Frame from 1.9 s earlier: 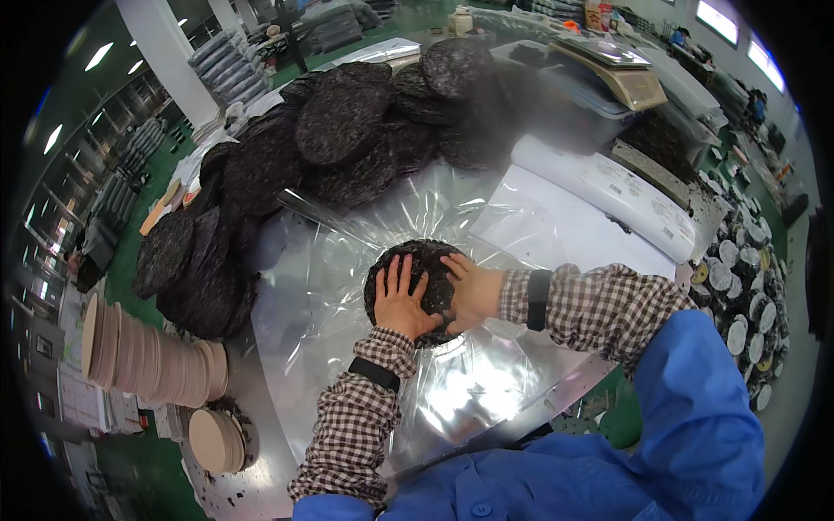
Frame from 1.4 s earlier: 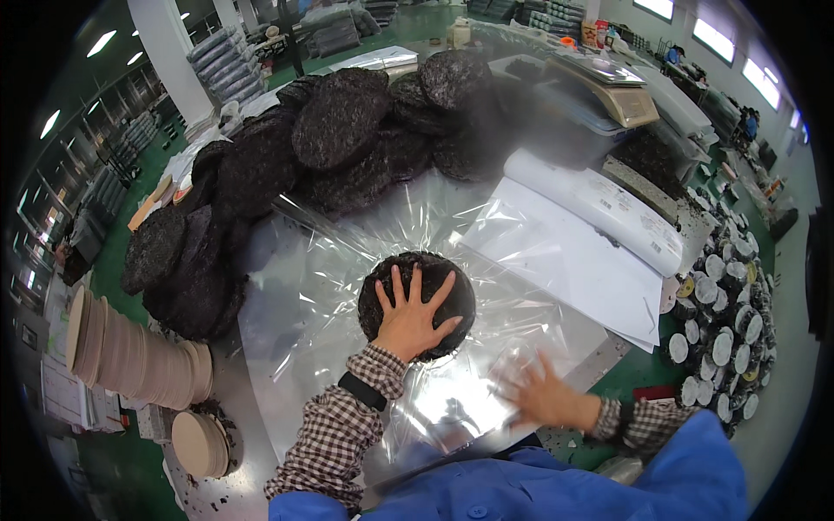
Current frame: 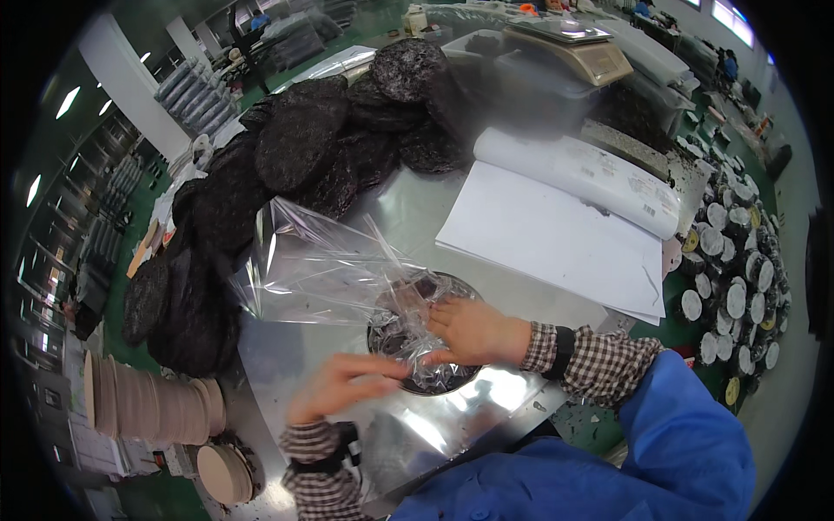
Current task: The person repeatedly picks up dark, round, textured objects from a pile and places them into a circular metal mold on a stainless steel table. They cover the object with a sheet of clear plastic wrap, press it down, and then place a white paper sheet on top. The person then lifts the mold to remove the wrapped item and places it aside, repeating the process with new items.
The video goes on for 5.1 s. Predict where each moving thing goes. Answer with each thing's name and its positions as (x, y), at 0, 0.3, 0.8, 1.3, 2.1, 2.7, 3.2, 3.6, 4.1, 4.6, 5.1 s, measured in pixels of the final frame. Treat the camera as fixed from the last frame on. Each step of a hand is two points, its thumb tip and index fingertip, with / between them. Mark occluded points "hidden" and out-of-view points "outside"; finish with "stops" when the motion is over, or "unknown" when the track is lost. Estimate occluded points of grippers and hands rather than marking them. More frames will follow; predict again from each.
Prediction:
metal ring mold: (425, 333) (425, 333) (425, 333) (425, 333) (425, 333) (425, 333) (430, 319) (451, 377) (458, 363) (406, 345) (406, 345)
dark round seaweed cake: (425, 333) (429, 334) (428, 336) (427, 323) (440, 318) (429, 326) (430, 321) (451, 375) (483, 387) (781, 125) hidden
clear plastic sheet: (407, 318) (431, 321) (425, 330) (438, 308) (441, 300) hidden hidden hidden (476, 396) hidden hidden
round white printed label: hidden hidden hidden hidden (687, 126) (413, 318) (420, 326) (448, 384) (519, 414) hidden hidden
white label backing sheet: (554, 238) (554, 238) (554, 238) (551, 227) (551, 238) (551, 238) (551, 238) (551, 238) (551, 238) (551, 238) (564, 221)
left hand: (386, 376)/(384, 346) (453, 365)/(430, 315) (441, 356)/(419, 312) (449, 326)/(440, 300) (450, 325)/(415, 303) (393, 337)/(351, 307) (426, 323)/(398, 287) (375, 376)/(380, 362) (394, 339)/(409, 329) (506, 409)/(513, 374) (490, 433)/(499, 384)
right hand: (429, 357)/(427, 320) (454, 317)/(437, 285) (447, 339)/(433, 313) (587, 194)/(593, 163) (663, 116)/(667, 119) (398, 351)/(379, 314) (438, 271)/(446, 265) (447, 317)/(442, 291) (514, 392)/(478, 302) (648, 283)/(640, 259) (666, 256)/(667, 254)

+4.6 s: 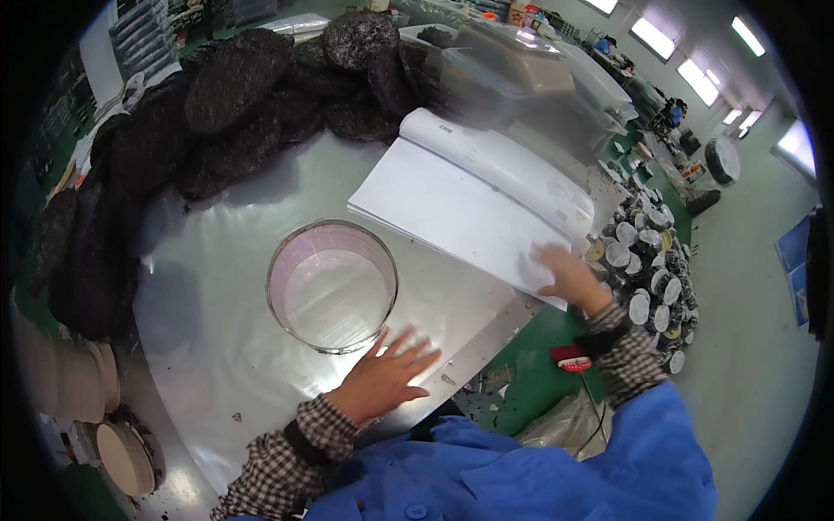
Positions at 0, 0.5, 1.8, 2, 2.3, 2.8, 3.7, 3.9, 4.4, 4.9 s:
metal ring mold: (332, 285) (332, 285) (379, 243) (382, 203) (371, 257) (241, 255) stops
white label backing sheet: (463, 215) (484, 203) (497, 165) stops
clear plastic sheet: (313, 319) (313, 319) (313, 319) (286, 311) (291, 316) (281, 284) (281, 293) stops
tan cardboard disc: (120, 458) (120, 458) (120, 458) (120, 458) (120, 458) (120, 458) (121, 465) (119, 455) (260, 258) (249, 266)
dark round seaweed cake: (237, 82) (237, 82) (237, 82) (237, 82) (237, 82) (237, 82) (231, 125) (242, 121) (241, 118) (235, 93)
left hand: (414, 382)/(422, 344) (397, 408)/(406, 356) (314, 315)/(314, 306) (397, 359)/(392, 352) (298, 321)/(302, 320) (301, 359)/(280, 321) (135, 453)/(117, 452) (135, 458)/(119, 452) (269, 315)/(273, 286) (245, 320)/(230, 289)
right hand: (559, 275)/(553, 251) (579, 253)/(580, 252) (426, 295)/(442, 272) (428, 266)/(446, 250) (437, 314)/(443, 293) (405, 255)/(401, 227) (258, 140)/(260, 136) (276, 109)/(275, 115) (238, 152)/(238, 129) (300, 68)/(299, 54)

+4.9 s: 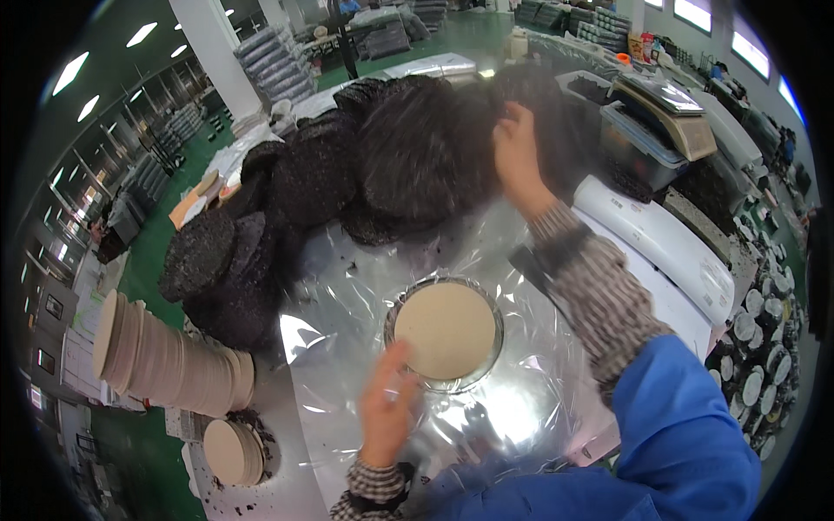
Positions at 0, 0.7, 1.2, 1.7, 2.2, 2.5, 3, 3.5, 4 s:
clear plastic sheet: (439, 349) (439, 349) (439, 349) (439, 349) (439, 349) (439, 349) (439, 349) (439, 349) (474, 343)
dark round seaweed cake: (430, 150) (450, 339) (462, 358) (462, 358) (462, 358) hidden hidden hidden hidden
dark round seaweed cake: hidden (423, 170) (423, 170) (415, 179) (429, 143) (466, 348) (462, 338) stops
left hand: (430, 379)/(421, 349) (441, 340)/(437, 317) (480, 399)/(458, 407) (477, 392)/(462, 403) (399, 349)/(374, 322) (429, 335)/(399, 298) (477, 346)/(475, 333) (472, 374)/(457, 338) (508, 367)/(503, 316)
right hand: (497, 134)/(493, 117) (469, 343)/(458, 317) (568, 179)/(571, 177) (421, 199)/(420, 183) (486, 157)/(480, 160) (499, 304)/(492, 264) (490, 323)/(484, 295) (492, 370)/(506, 342) (586, 374)/(568, 353)

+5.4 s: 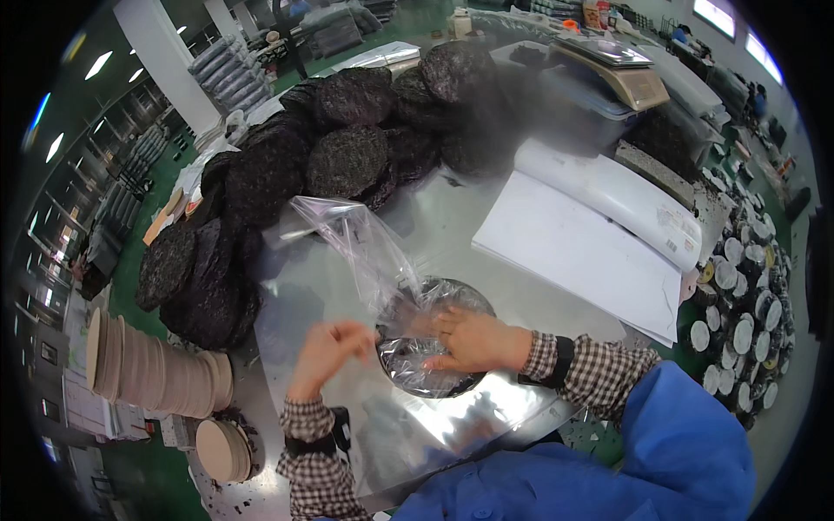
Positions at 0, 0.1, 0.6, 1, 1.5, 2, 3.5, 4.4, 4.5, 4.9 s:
metal ring mold: (435, 339) (435, 339) (435, 339) (435, 339) (435, 339) (435, 339) (435, 339) (564, 261) (558, 275) (428, 342)
clear plastic sheet: (412, 315) (409, 314) (434, 326) (437, 319) (442, 315) (432, 346) hidden hidden hidden hidden
dark round seaweed cake: (435, 339) (428, 341) (434, 332) (438, 316) (443, 312) (430, 329) (801, 244) hidden hidden hidden
round white printed label: hidden hidden hidden hidden (751, 197) (429, 315) (808, 244) hidden hidden hidden
clear plastic sheet: hidden hidden hidden hidden hidden hidden (409, 361) (418, 344) (415, 342) (402, 303)
left hand: (387, 344)/(388, 324) (407, 327)/(406, 300) (458, 354)/(436, 302) (446, 324)/(429, 291) (453, 326)/(421, 289) (424, 335)/(395, 289) (512, 380)/(515, 363) (529, 395)/(511, 382) (525, 392)/(512, 383) (411, 326)/(423, 321)
right hand: (435, 363)/(423, 321) (444, 332)/(442, 287) (463, 333)/(443, 316) (662, 253)/(669, 222) (760, 177)/(756, 174) (419, 318)/(402, 287) (490, 331)/(477, 296) (593, 297)/(604, 286) (588, 308)/(598, 296) (533, 326)/(530, 327)

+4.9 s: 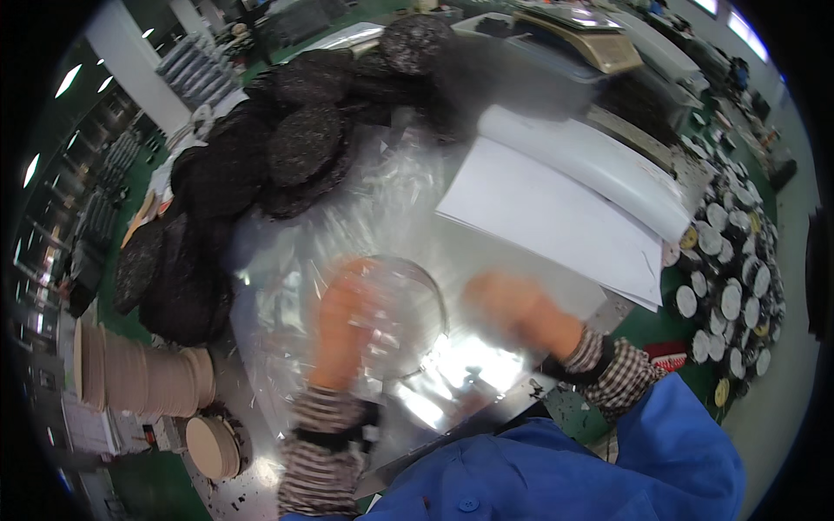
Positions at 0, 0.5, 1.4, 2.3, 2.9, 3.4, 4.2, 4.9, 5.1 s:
metal ring mold: (387, 318) (349, 310) (348, 287) stops
clear plastic sheet: (358, 280) (367, 315) (373, 303) stops
dark round seaweed cake: hidden hidden (411, 101) (477, 191) (348, 274) (363, 297) (385, 294) hidden hidden
dark round seaweed cake: (306, 145) (306, 145) (306, 145) (306, 145) (306, 145) (306, 145) (281, 122) (370, 289) (372, 285)
left hand: (367, 303)/(380, 297) (385, 356)/(295, 317) (278, 458)/(268, 441) (220, 451)/(204, 441) (350, 317)/(313, 278) (361, 306)/(356, 277) (403, 351)/(389, 340) (358, 273)/(346, 228) (387, 289)/(379, 280)
right hand: (497, 293)/(494, 294) (480, 298)/(460, 268) (405, 186)/(412, 173) (503, 174)/(508, 169) (383, 260)/(370, 239) (370, 301)/(349, 272) (313, 127)/(316, 120) (389, 265)/(383, 248) (394, 267)/(388, 252)

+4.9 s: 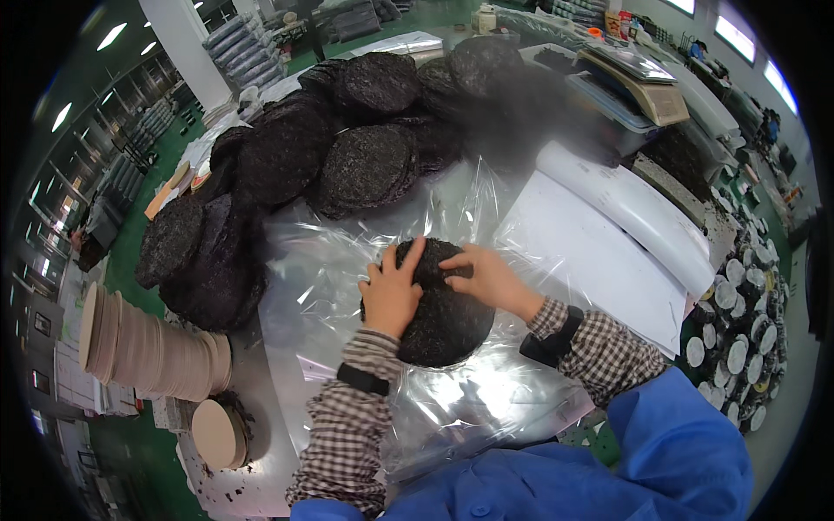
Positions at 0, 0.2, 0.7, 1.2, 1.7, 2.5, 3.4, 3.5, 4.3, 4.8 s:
clear plastic sheet: (427, 319) (427, 319) (427, 319) (427, 319) (444, 309) (415, 319) (475, 313) (474, 319) (471, 308) (476, 310)
dark round seaweed cake: (429, 302) (434, 299) (429, 307) (432, 306) (438, 306) (450, 321) (464, 328) (463, 328) (479, 308) (479, 306)
left hand: (418, 284)/(416, 238) (449, 305)/(440, 295) (449, 316)/(438, 312) (464, 335)/(460, 283) (465, 334)/(469, 281) (437, 352)/(437, 337) (475, 370)/(471, 314) (471, 367)/(467, 315) (483, 329)/(485, 285) (486, 330)/(475, 284)
right hand: (453, 282)/(448, 265) (457, 285)/(452, 269) (455, 292)/(443, 274) (471, 328)/(485, 308) (507, 366)/(489, 343) (452, 349)/(480, 342) (491, 309)/(486, 284) (489, 324)/(485, 300) (614, 220)/(629, 183) (583, 180)/(589, 169)

